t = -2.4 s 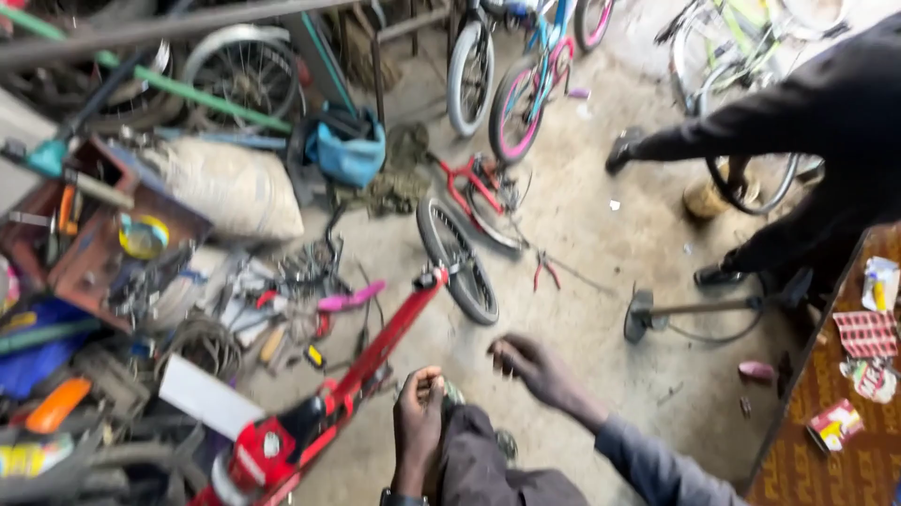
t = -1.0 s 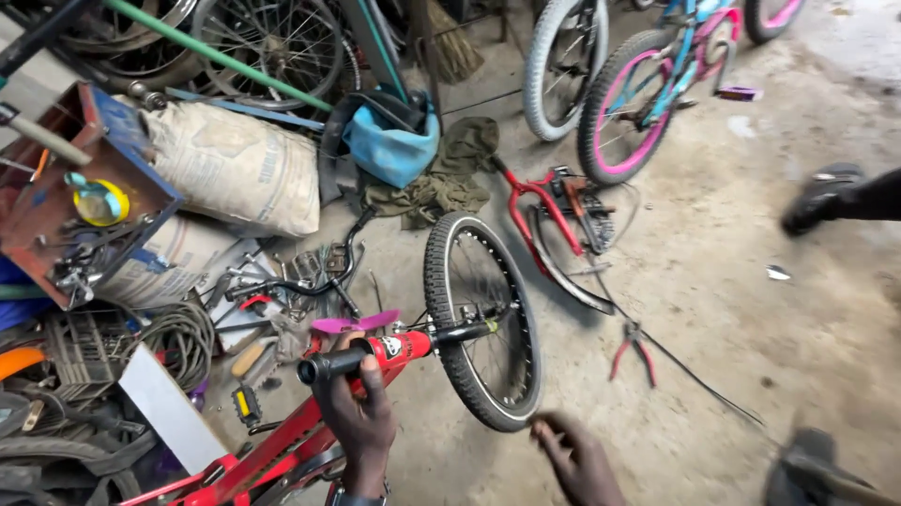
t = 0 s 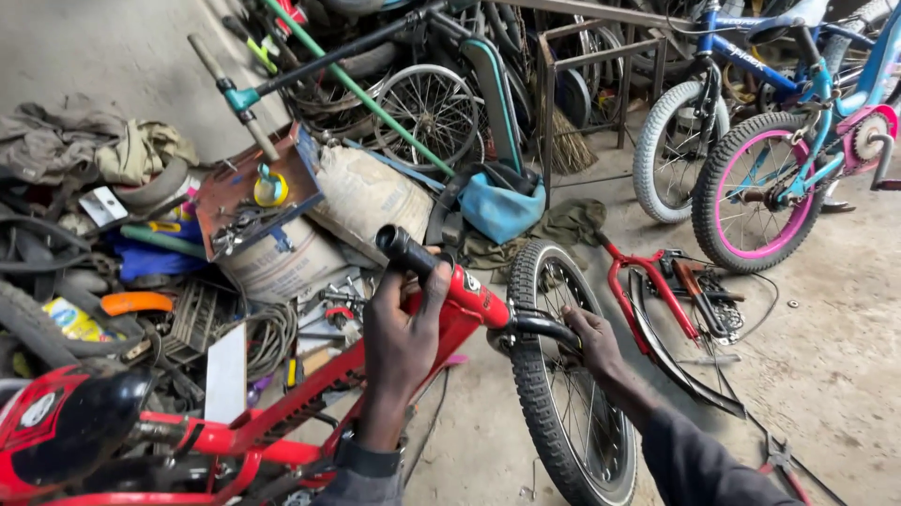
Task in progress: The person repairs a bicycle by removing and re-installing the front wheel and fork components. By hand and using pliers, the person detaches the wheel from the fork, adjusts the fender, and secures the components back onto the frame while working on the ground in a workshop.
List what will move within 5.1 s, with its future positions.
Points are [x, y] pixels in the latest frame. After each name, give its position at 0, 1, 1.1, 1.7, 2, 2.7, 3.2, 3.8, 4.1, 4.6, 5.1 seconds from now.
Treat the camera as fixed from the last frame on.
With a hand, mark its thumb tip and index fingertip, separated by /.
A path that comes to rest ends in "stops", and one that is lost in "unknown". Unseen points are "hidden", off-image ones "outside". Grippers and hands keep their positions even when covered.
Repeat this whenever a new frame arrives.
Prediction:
red children's bicycle: [317, 394] [300, 393] [302, 388] [302, 389] [304, 397] [284, 409] [274, 416] [283, 410] [295, 397] [290, 396] [286, 406]
front wheel with black fork: [570, 368] [594, 353] [588, 353] [577, 346] [577, 343] [570, 353] [566, 352] [563, 354] [564, 352] [566, 348] [577, 346]
black headset locknut: [391, 240] [359, 230] [358, 232] [349, 230] [358, 232] [334, 247] [336, 240] [342, 236] [340, 238] [346, 238] [351, 243]
left hand: [443, 268]/[433, 255] [397, 232]/[423, 252] [397, 233]/[423, 258] [390, 231]/[411, 253] [397, 236]/[420, 256] [374, 252]/[405, 276] [370, 267]/[396, 258] [380, 264]/[394, 252] [381, 252]/[398, 255] [397, 260]/[403, 256] [367, 272]/[330, 214]
right hand: [562, 307]/[563, 331] [553, 345]/[543, 351] [552, 344]/[541, 352] [533, 339]/[526, 348] [541, 332]/[536, 337] [532, 357]/[529, 351] [533, 351]/[535, 368] [526, 351]/[526, 362] [525, 346]/[523, 350] [524, 343]/[524, 345] [536, 345]/[537, 358]

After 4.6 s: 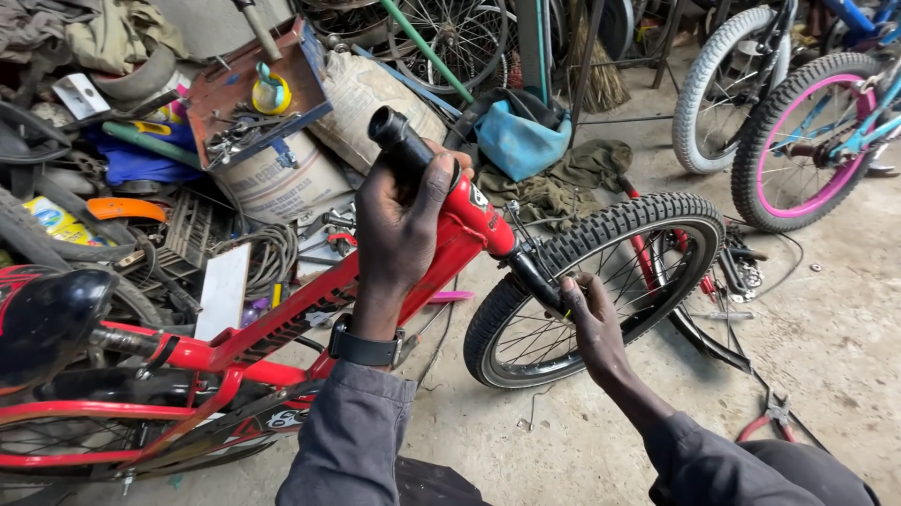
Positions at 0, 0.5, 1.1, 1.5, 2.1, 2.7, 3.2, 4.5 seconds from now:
red children's bicycle: [303, 316] [297, 328] [285, 335] [220, 348] [239, 346] [246, 370] stops
front wheel with black fork: [594, 291] [598, 294] [620, 295] [552, 340] [461, 345] [473, 387] [469, 383] [466, 383]
black headset locknut: [387, 125] [396, 129] [398, 132] [390, 126] [377, 119] [386, 155] [393, 161] [401, 128]
left hand: [450, 159]/[454, 158] [421, 164]/[367, 92] [425, 142]/[410, 110] [413, 145]/[405, 109] [436, 156]/[405, 132] [462, 193]/[462, 177] [465, 203]/[467, 188] [463, 205]/[462, 185]
right hand: [562, 280]/[558, 283] [574, 283]/[570, 298] [573, 286]/[568, 296] [629, 239]/[623, 242] [384, 151]/[361, 103] [403, 172]/[355, 140] [410, 187]/[379, 140] [408, 152]/[377, 97]

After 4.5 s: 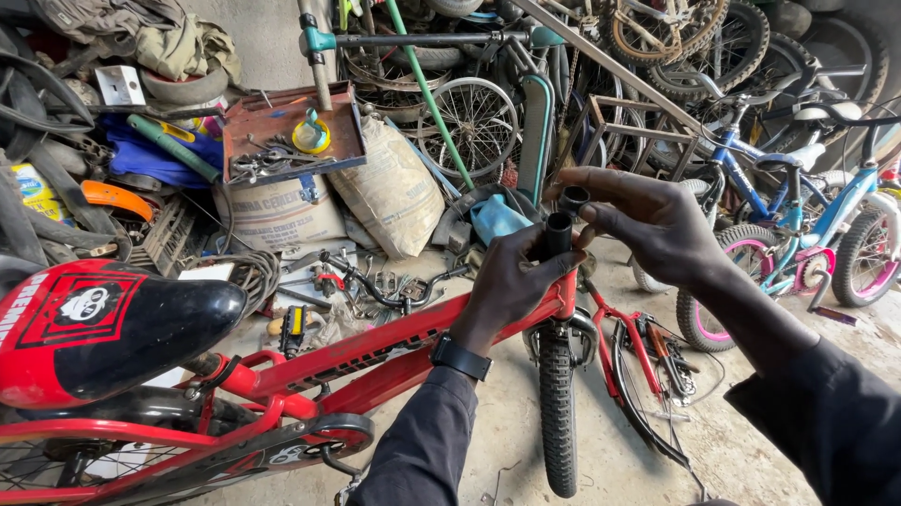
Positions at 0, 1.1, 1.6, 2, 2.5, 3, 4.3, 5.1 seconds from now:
black headset locknut: [574, 197] [554, 215] [557, 217] [558, 221] [558, 222] [558, 223] [564, 225] [566, 228]
left hand: [580, 257]/[579, 244] [573, 253]/[575, 252] [571, 262]/[567, 261] [575, 262]/[570, 262] [587, 260]/[577, 259] [583, 263]/[577, 256] [584, 267]/[583, 263] [561, 270]/[563, 271]
right hand: [578, 212]/[560, 174] [538, 232]/[562, 184] [533, 226]/[555, 202] [532, 227]/[561, 213] [545, 245]/[547, 217] [538, 249]/[544, 198] [549, 242]/[554, 214] [545, 227]/[579, 220]

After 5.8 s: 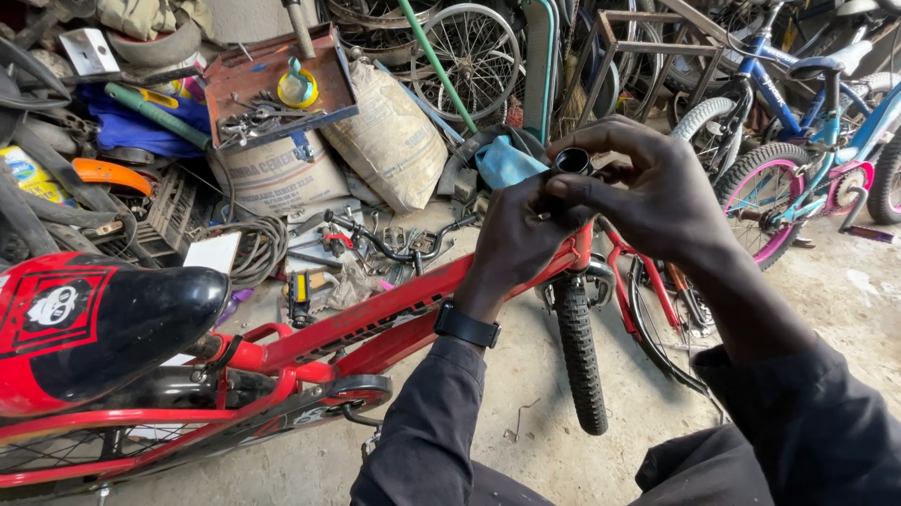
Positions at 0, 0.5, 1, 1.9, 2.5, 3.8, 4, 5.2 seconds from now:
front wheel with black fork: [579, 344] [570, 343] [568, 342] [563, 344] [559, 345] [552, 348] [556, 347] [551, 354]
black headset locknut: [572, 160] [565, 157] [563, 154] [555, 156] [551, 159] stops
left hand: [594, 209]/[591, 185] [585, 199]/[587, 182] [581, 207]/[583, 179] [580, 196]/[584, 179] [584, 199]/[579, 179] [577, 202]/[578, 178] stops
right hand: [554, 187]/[555, 151] [559, 201]/[563, 141] [543, 178]/[574, 142] [546, 203]/[567, 122] [584, 154]/[556, 136] [543, 178]/[556, 152] [525, 185]/[573, 149] [534, 197]/[557, 148]

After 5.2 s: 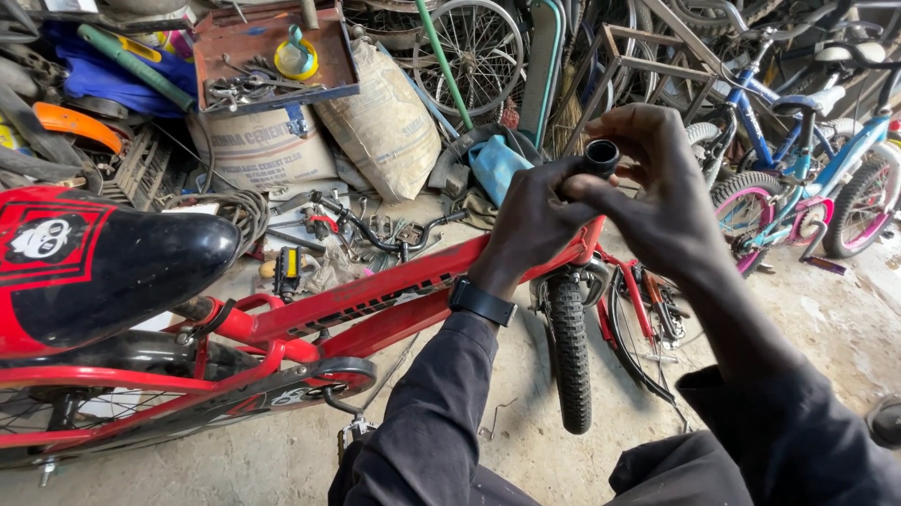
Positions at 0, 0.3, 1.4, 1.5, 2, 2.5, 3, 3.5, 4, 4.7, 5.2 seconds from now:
red children's bicycle: [366, 302] [365, 300] [363, 304] [364, 306] [366, 305] [368, 305] [370, 303] [369, 303] [370, 303] [387, 307] [416, 297]
front wheel with black fork: [569, 343] [565, 342] [560, 339] [562, 343] [564, 342] [565, 342] [566, 343] [568, 342] [573, 343] [604, 330] [595, 341]
left hand: [613, 196]/[615, 175] [605, 199]/[607, 178] [611, 195]/[611, 171] [613, 198]/[608, 184] [614, 199]/[613, 175] [612, 196]/[618, 172] [615, 200]/[613, 182] [613, 204]/[610, 187] [622, 202]/[617, 193] [626, 192]/[628, 185] [633, 191]/[635, 175]
right hand: [578, 182]/[605, 135] [559, 173]/[614, 133] [580, 184]/[597, 133] [591, 171]/[594, 137] [587, 169]/[590, 141] [579, 178]/[599, 146] [570, 169]/[598, 142] [576, 166]/[598, 147] [600, 200]/[625, 143] [568, 267]/[566, 251] [624, 274]/[602, 273]

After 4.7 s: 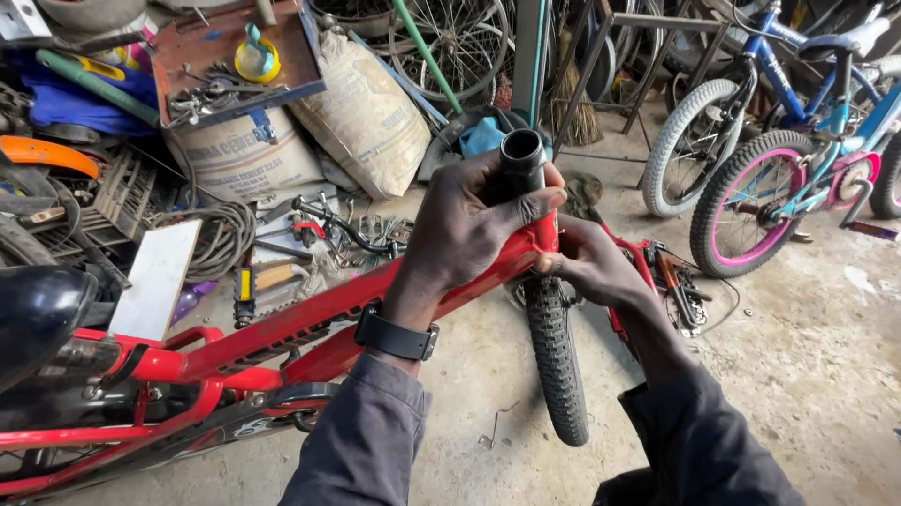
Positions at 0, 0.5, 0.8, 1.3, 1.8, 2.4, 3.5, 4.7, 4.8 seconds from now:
red children's bicycle: [289, 344] [287, 344] [247, 337] [216, 350] [208, 353] [221, 360] [214, 360] [220, 365] [221, 358]
front wheel with black fork: [556, 351] [560, 356] [580, 351] [579, 363] [575, 367] [596, 382] [568, 367] [568, 359] [572, 357]
black headset locknut: [522, 146] [519, 134] [447, 126] [408, 132] [409, 143] [415, 154] [404, 147] [413, 159] [416, 159]
left hand: [556, 186]/[558, 176] [561, 185]/[563, 164] [483, 186]/[501, 146] [430, 149]/[453, 133] [458, 145]/[462, 142] [475, 121]/[455, 191] [486, 124]/[442, 204] [426, 191]/[424, 140] [430, 190]/[426, 144]
right hand: [522, 272]/[524, 252] [606, 269]/[584, 267] [586, 304]/[551, 331] [553, 328]/[540, 348] [553, 329]/[537, 342] [552, 339]/[543, 363] [552, 324]/[539, 341] [549, 333]/[533, 341] [551, 333]/[534, 335]

